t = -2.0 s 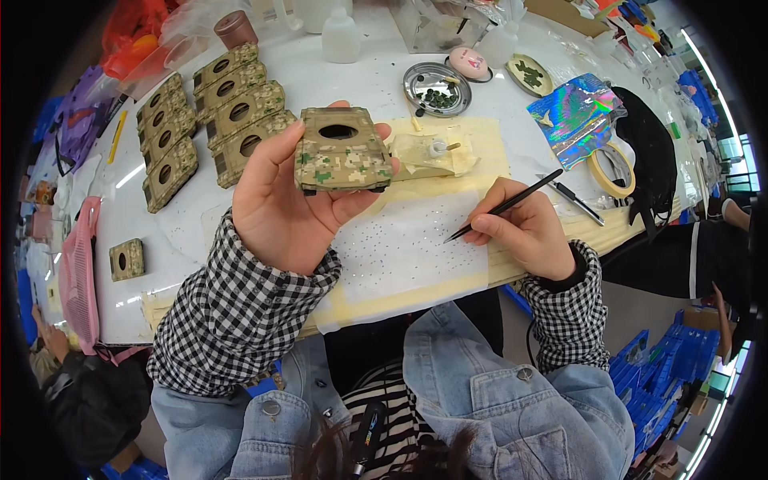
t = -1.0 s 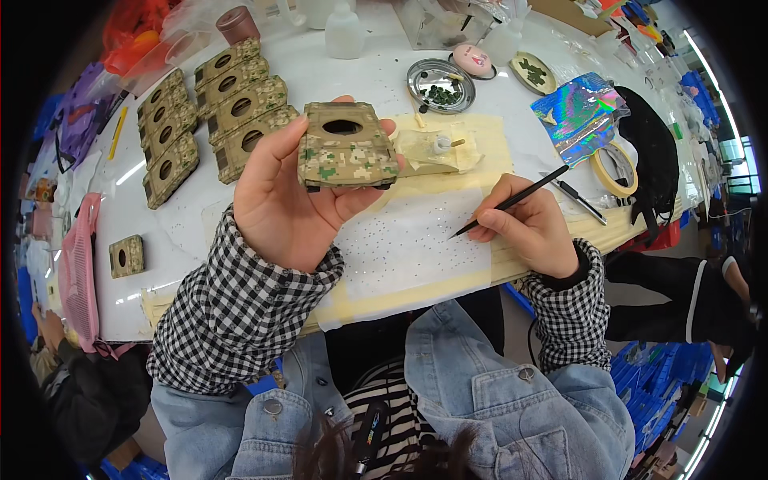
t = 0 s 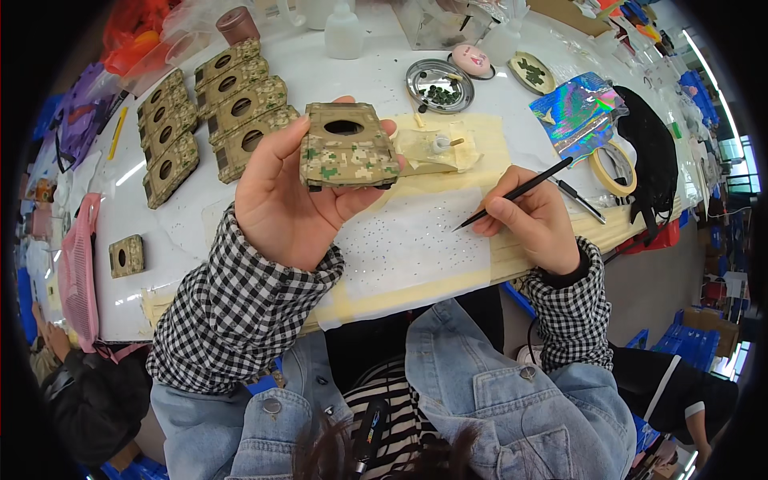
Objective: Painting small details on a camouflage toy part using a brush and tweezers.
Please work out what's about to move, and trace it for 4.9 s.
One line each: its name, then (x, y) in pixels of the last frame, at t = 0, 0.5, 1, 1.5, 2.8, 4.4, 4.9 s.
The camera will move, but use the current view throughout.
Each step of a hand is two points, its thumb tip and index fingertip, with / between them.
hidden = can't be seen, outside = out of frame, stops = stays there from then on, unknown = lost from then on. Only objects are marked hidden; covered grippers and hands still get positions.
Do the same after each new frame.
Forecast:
camouflage toy tank hull: (348, 145) (362, 149) stops
black tweezers: (514, 193) (567, 153) (502, 127) (495, 126) stops
left hand: (292, 120)/(359, 103) (308, 124)/(363, 104) (314, 125)/(362, 109) stops
right hand: (490, 200)/(491, 204) (520, 144)/(517, 142) (420, 137)/(423, 127) stops

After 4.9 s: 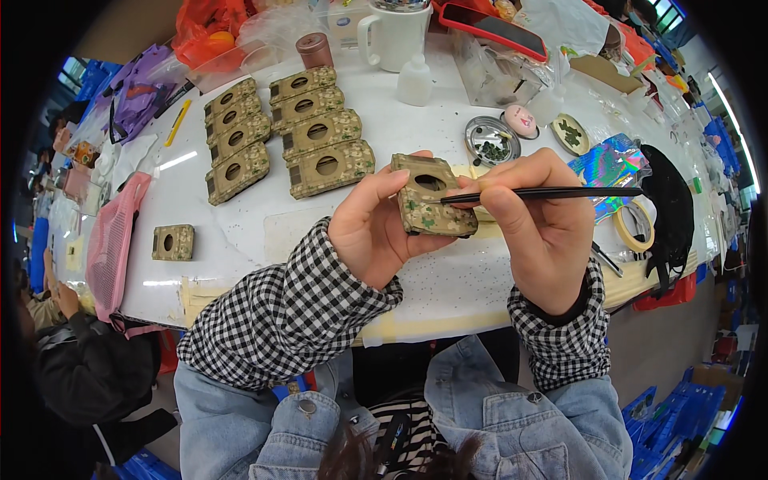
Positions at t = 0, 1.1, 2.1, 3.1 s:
black tweezers: (541, 193) (550, 223) (547, 215) (579, 212)
small needle applicator with yellowish handle: hidden (505, 198) (496, 192) (537, 182)
right hand: (484, 196)/(486, 187) (522, 206)/(534, 190) (505, 187)/(504, 184) (548, 179)/(549, 177)

